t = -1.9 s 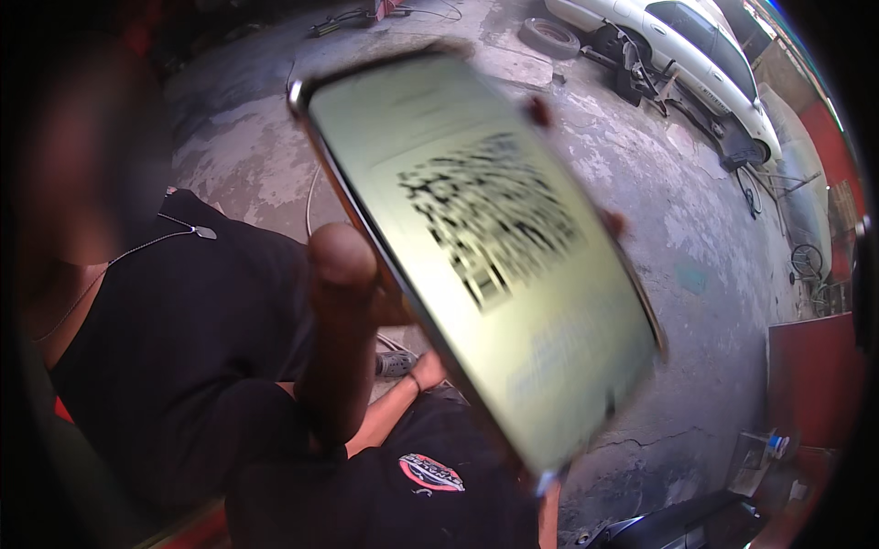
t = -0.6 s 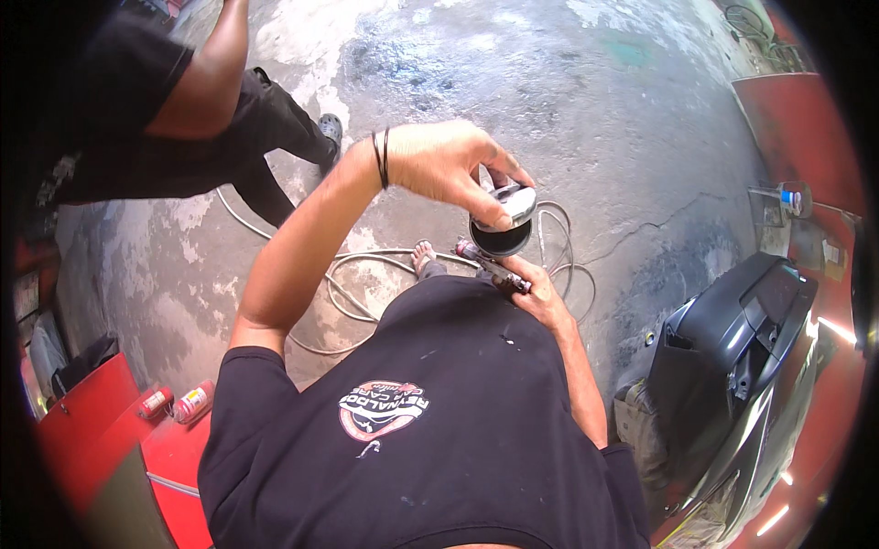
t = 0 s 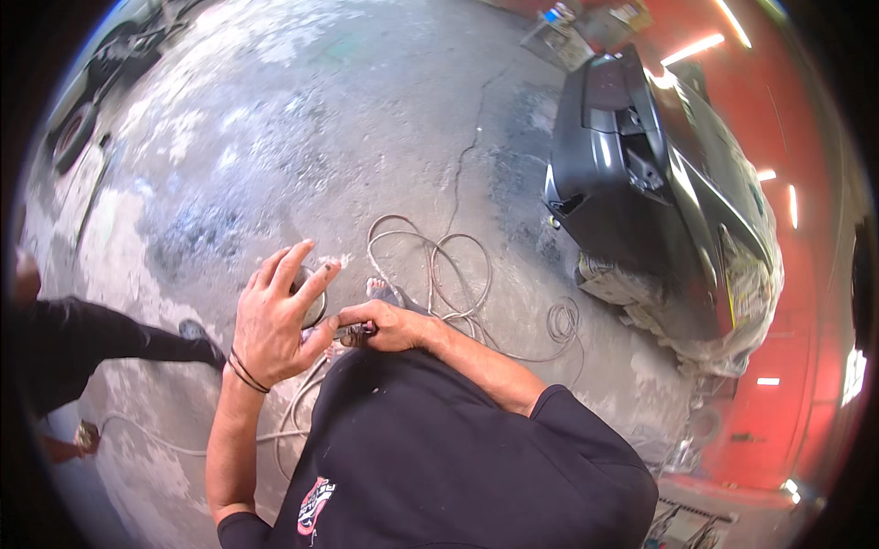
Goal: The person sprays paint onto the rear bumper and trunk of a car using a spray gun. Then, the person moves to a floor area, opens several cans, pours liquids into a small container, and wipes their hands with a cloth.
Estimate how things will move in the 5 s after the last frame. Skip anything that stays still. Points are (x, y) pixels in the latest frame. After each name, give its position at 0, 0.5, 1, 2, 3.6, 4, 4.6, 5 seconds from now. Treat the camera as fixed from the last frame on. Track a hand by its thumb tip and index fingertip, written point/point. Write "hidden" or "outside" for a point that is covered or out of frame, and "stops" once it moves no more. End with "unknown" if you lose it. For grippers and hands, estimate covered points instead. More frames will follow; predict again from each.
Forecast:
metal paint spray gun: (330, 318) (353, 200) (376, 70) (501, 64) outside outside (548, 22) (626, 87)
long air hose: (434, 261) (434, 261) (434, 261) (434, 261) (368, 24) outside (424, 80) (455, 97)
left hand: (322, 318)/(326, 266) (364, 171)/(365, 149) (361, 54)/(379, 51) (508, 48)/(516, 45) outside outside/(368, 1) (410, 20)/(407, 24) (486, 20)/(481, 29)
right hand: (353, 341)/(324, 327) (370, 243)/(346, 223) (411, 104)/(396, 90) (465, 64)/(506, 73) outside outside (537, 17)/(529, 23) (621, 83)/(604, 106)

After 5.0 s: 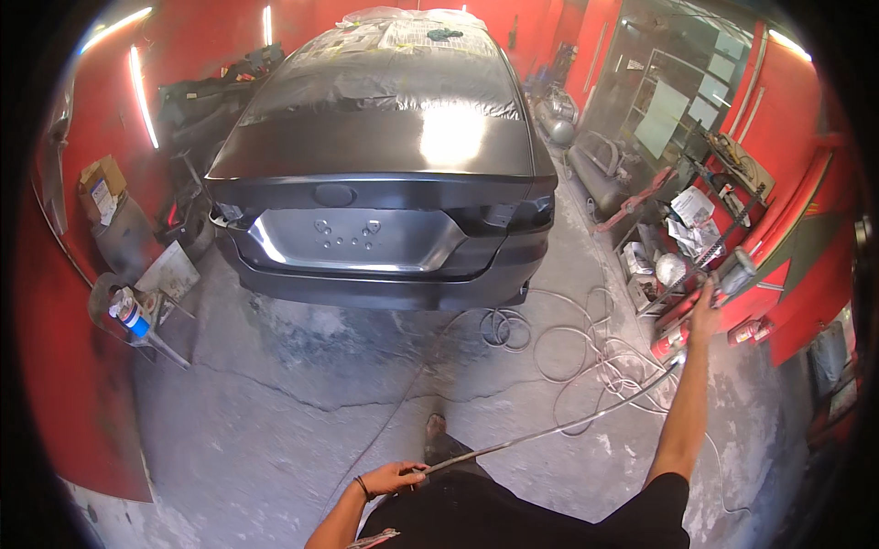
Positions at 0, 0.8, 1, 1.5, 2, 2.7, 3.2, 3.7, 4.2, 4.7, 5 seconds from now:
metal paint spray gun: (717, 281) (664, 138) (592, 99) (349, 57) (226, 72) (419, 63) (604, 106) (517, 83) (292, 66) (213, 90) (291, 79)
long air hose: (543, 434) (522, 296) (479, 278) (325, 263) (255, 248) (383, 267) (436, 266) (400, 288) (272, 273) (253, 266) (296, 279)
left hand: (422, 475)/(427, 470) (409, 362)/(416, 358) (363, 354)/(370, 351) (226, 392)/(236, 393) (201, 396)/(212, 397) (250, 358)/(257, 362) (308, 323)/(314, 330) (265, 342)/(273, 351) (187, 379)/(196, 385) (188, 400)/(198, 406) (206, 382)/(215, 389)
right hand: (706, 281)/(697, 293) (655, 132)/(655, 151) (585, 96)/(592, 114) (337, 64)/(353, 73) (221, 76)/(228, 86) (410, 66)/(420, 82) (586, 104)/(593, 126) (504, 89)/(517, 109) (284, 74)/(294, 86) (210, 97)/(219, 104) (285, 87)/(299, 96)

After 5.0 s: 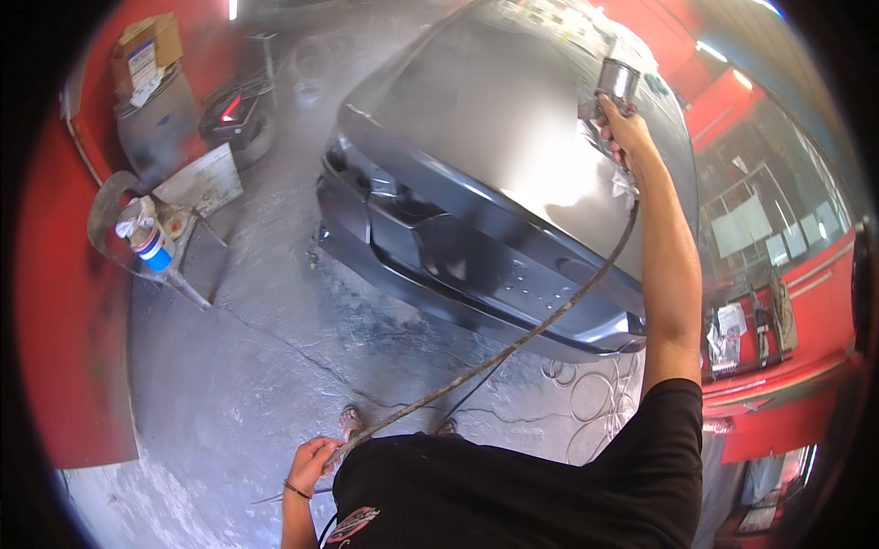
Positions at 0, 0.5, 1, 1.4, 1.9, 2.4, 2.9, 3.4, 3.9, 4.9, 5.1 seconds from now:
metal paint spray gun: (611, 93) (742, 252) (753, 300) (711, 215) (485, 32) (653, 165) (744, 295) (749, 319) (709, 221) (640, 154) (702, 230)
long air hose: (508, 351) (614, 390) (621, 422) (555, 407) (440, 319) (517, 389) (601, 429) (619, 451) (543, 437) (510, 416) (549, 434)
left hand: (331, 442)/(341, 447) (464, 425)/(465, 429) (483, 427)/(480, 424) (368, 426)/(374, 431) (291, 452)/(304, 457) (334, 446)/(344, 450) (453, 446)/(456, 449) (487, 455)/(486, 453) (356, 462)/(361, 462) (314, 461)/(323, 463) (365, 458)/(371, 461)
right hand: (600, 97)/(604, 121) (734, 248)/(727, 265) (748, 298)/(742, 315) (702, 213)/(698, 237) (486, 13)/(489, 47) (648, 173)/(642, 200) (738, 295)/(729, 309) (742, 321)/(740, 331) (695, 221)/(694, 249) (624, 162)/(630, 195) (690, 234)/(687, 259)

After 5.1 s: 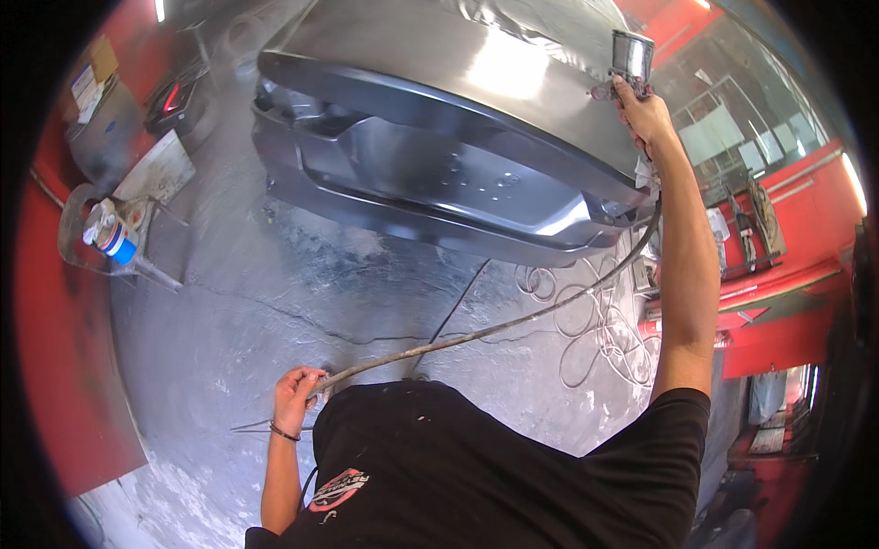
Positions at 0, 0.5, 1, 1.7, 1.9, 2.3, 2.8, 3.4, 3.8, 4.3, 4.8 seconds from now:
metal paint spray gun: (626, 74) (727, 199) (713, 201) outside (269, 9) (442, 98) (670, 228) (669, 302) (609, 280) (365, 110) (309, 133)
long air hose: (508, 324) (584, 337) (551, 368) (342, 325) (268, 351) (329, 339) (466, 354) (477, 366) (403, 371) (296, 332) (273, 343)
left hand: (311, 374)/(320, 378) (417, 378)/(418, 379) (360, 377)/(363, 380) (216, 413)/(226, 417) (228, 428)/(236, 433) (227, 423)/(238, 433) (307, 390)/(308, 397) (339, 407)/(336, 411) (265, 415)/(267, 422) (220, 437)/(228, 445) (218, 447)/(229, 454)
right hand: (612, 78)/(619, 109) (717, 192)/(713, 211) (701, 204)/(696, 226) (335, 7)/(366, 31) (239, 31)/(265, 53) (406, 113)/(401, 141) (654, 226)/(639, 243) (661, 298)/(642, 301) (590, 276)/(568, 287) (327, 129)/(331, 129) (284, 155)/(286, 174)

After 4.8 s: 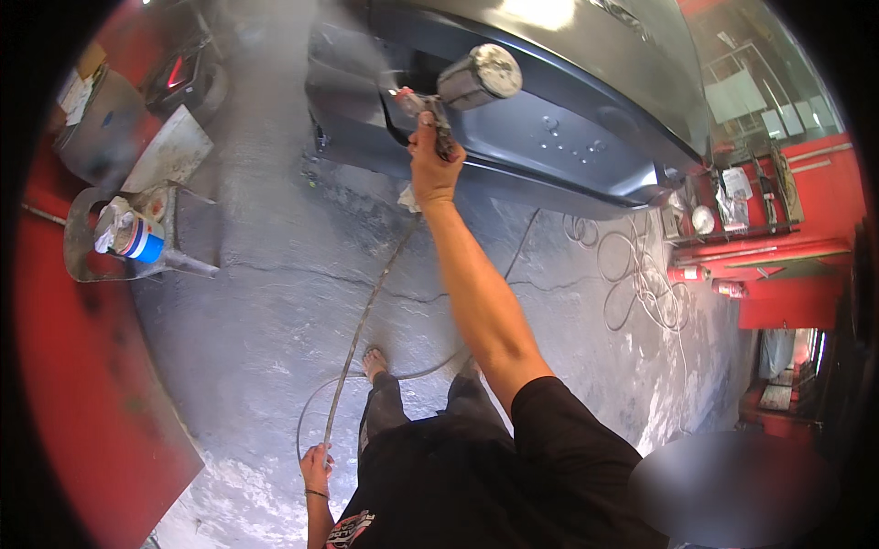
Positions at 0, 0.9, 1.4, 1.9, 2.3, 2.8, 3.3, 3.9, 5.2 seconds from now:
metal paint spray gun: (453, 93) (724, 251) (690, 248) (585, 175) (589, 175) (594, 176) (698, 269) (662, 260) hidden
long air hose: (364, 318) (583, 327) (535, 291) (486, 300) (468, 285) (498, 298) (541, 313) (536, 328) (469, 305)
left hand: (319, 443)/(330, 447) (493, 374)/(484, 375) (445, 302)/(429, 308) (416, 309)/(401, 312) (415, 307)/(406, 308) (425, 305)/(415, 305) (450, 307)/(442, 308) (455, 317)/(445, 314) (434, 310)/(427, 312)
right hand: (424, 116)/(416, 137) (717, 247)/(703, 254) (687, 245)/(669, 240) (573, 172)/(560, 171) (405, 126)/(404, 115) (579, 175)/(572, 174) (692, 261)/(683, 264) (654, 257)/(645, 261) (329, 176)/(332, 165)

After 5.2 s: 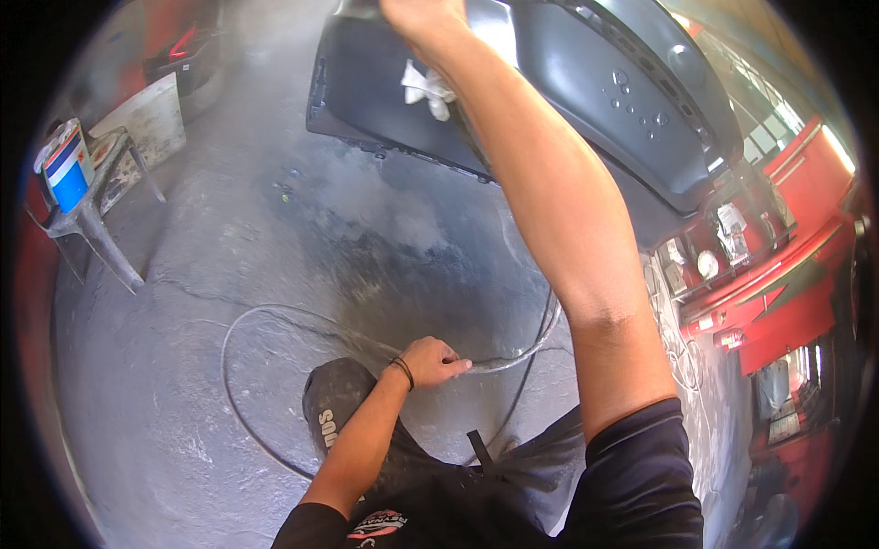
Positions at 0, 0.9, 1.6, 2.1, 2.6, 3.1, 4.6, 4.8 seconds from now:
metal paint spray gun: hidden (746, 220) (736, 278) (722, 213) (609, 72) (413, 29) (713, 276) (695, 243)
long air hose: (529, 351) (616, 361) (609, 384) (594, 393) (565, 360) (495, 390) (614, 391) (590, 399)
left hand: (468, 366)/(452, 373) (518, 382)/(499, 379) (502, 404)/(484, 394) (478, 420)/(463, 409) (459, 413)/(448, 404) (461, 401)/(447, 393) (506, 434)/(489, 429) (490, 440)/(472, 434)
right hand: outside (737, 217)/(724, 229) (726, 277)/(713, 289) (705, 214)/(696, 233) (583, 70)/(584, 95) (395, 29)/(395, 52) (701, 276)/(689, 289) (680, 244)/(669, 262)

